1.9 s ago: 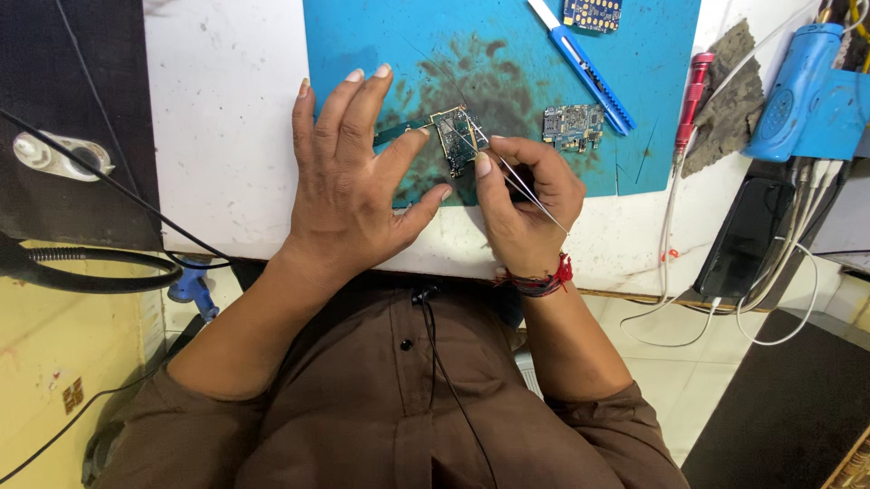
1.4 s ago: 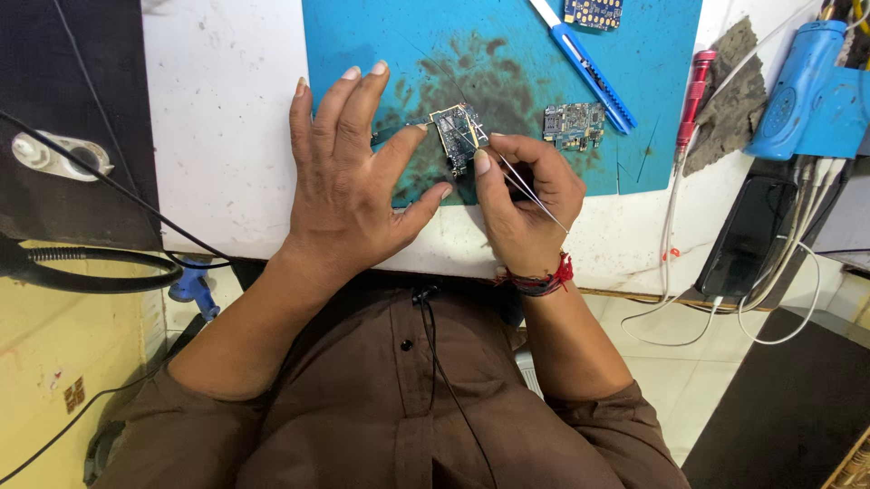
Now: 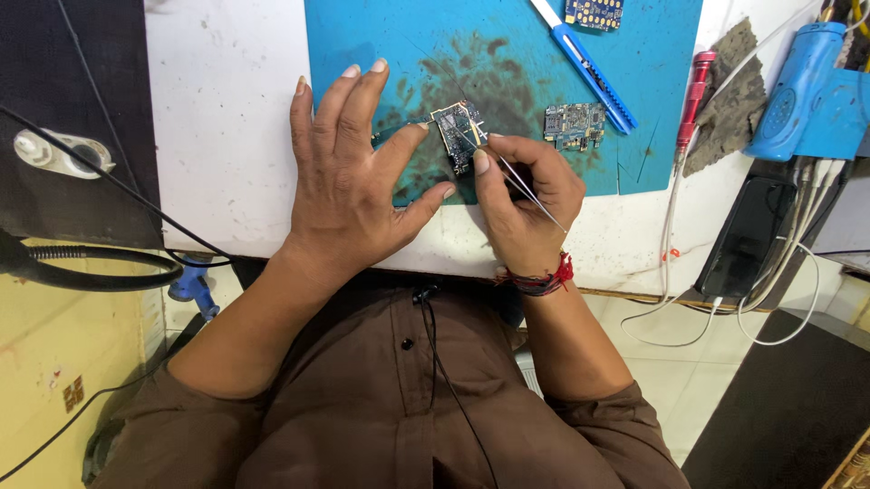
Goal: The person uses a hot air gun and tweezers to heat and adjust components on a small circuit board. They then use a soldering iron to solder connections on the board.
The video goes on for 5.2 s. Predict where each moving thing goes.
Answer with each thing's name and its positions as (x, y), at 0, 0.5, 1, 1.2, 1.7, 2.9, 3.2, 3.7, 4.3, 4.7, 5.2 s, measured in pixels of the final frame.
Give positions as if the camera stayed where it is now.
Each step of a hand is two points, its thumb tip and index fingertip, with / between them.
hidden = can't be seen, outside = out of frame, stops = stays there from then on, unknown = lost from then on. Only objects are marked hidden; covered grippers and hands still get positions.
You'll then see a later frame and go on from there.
left hand: (450, 188)/(413, 137) (450, 188)/(415, 136) (447, 188)/(415, 137) (444, 188)/(418, 143) (444, 187)/(421, 139) (456, 202)/(434, 145) (462, 206)/(437, 142) stops

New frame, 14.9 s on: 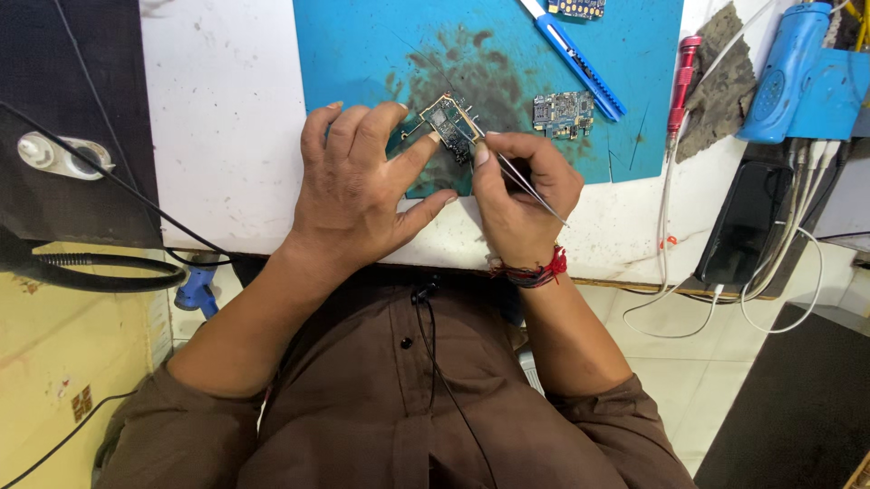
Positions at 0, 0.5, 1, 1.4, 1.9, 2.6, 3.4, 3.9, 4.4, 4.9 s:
metal tweezers: (515, 173) (515, 172) (513, 171) (513, 177) (511, 171) (509, 168) (507, 165) (504, 167) (506, 170) (535, 164)
left hand: (453, 199)/(428, 140) (453, 201)/(428, 141) (453, 200)/(428, 138) (453, 199)/(426, 141) (451, 198)/(427, 140) (452, 200)/(427, 141) (453, 199)/(428, 142) (452, 199)/(430, 138) (454, 198)/(425, 140) (461, 178)/(433, 105)
right hand: (483, 151)/(489, 142) (482, 149)/(489, 142) (481, 151)/(488, 142) (484, 148)/(492, 141) (483, 146)/(490, 137) (476, 150)/(483, 139) (476, 146)/(484, 135) (472, 148)/(478, 136) (479, 151)/(487, 138) (514, 145)/(528, 129)

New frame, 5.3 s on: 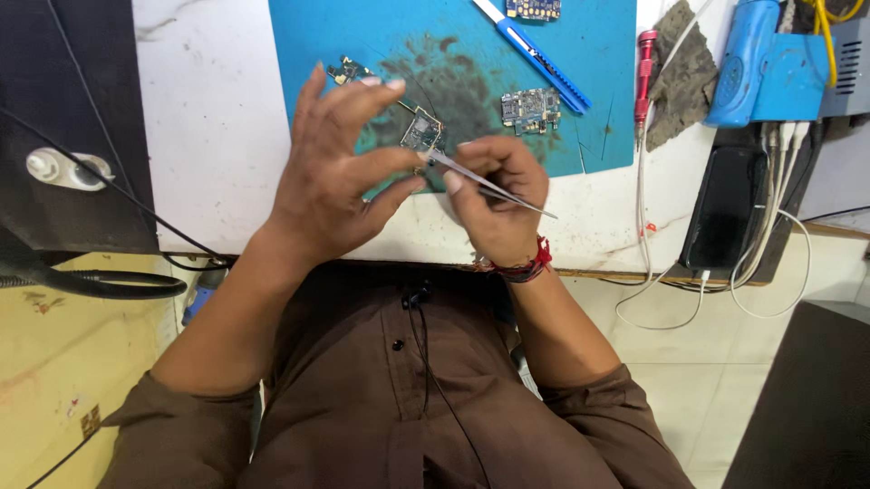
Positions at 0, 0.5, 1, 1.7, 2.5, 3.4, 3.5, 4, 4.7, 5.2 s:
metal tweezers: (489, 186) (495, 158) (491, 167) (486, 164) (486, 164) (486, 168) (484, 169) (486, 160) (486, 170) (486, 168)
left hand: (422, 183)/(412, 161) (425, 186)/(395, 160) (420, 181)/(399, 152) (426, 183)/(399, 154) (428, 184)/(401, 153) (427, 183)/(400, 152) (427, 183)/(400, 153) (424, 183)/(400, 154) (422, 179)/(394, 148) (421, 177)/(396, 137)
right hand: (451, 168)/(467, 143) (467, 145)/(475, 132) (460, 154)/(466, 145) stops

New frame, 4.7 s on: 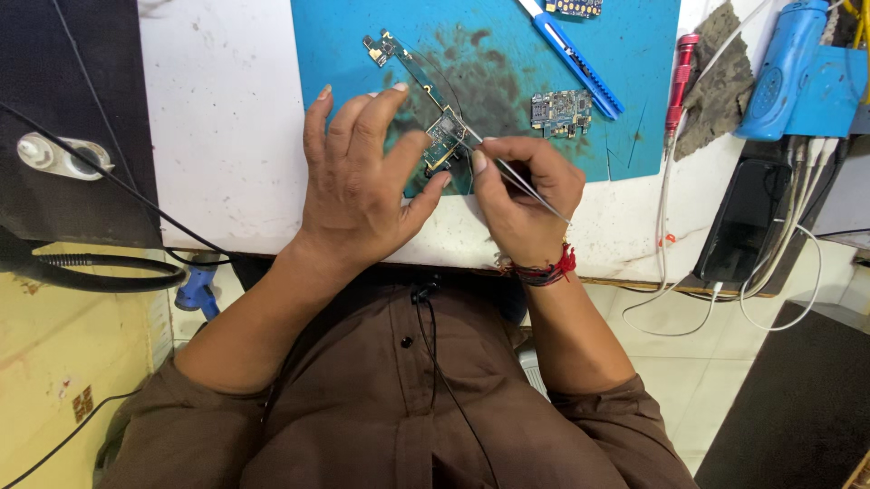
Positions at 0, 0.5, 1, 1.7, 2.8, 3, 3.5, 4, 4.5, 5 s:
metal tweezers: (513, 173) (513, 171) (518, 172) (515, 170) (521, 170) (523, 171) (527, 171) (500, 194) (521, 175) (506, 169)
left hand: (443, 180)/(416, 146) (442, 177)/(419, 135) (442, 175)/(422, 139) (441, 176)/(423, 140) (439, 176)/(421, 140) (440, 174)/(421, 140) (425, 164)/(418, 142) (436, 186)/(429, 181) (447, 171)/(413, 117) (436, 164)/(417, 128)
right hand: (482, 153)/(490, 144) (484, 148)/(493, 142) (484, 150)/(492, 143) (477, 144)/(485, 136) (487, 146)/(497, 141) (488, 144)/(496, 139) (495, 139)/(508, 130) (475, 193)/(491, 175) (486, 151)/(498, 146) (480, 152)/(491, 148)

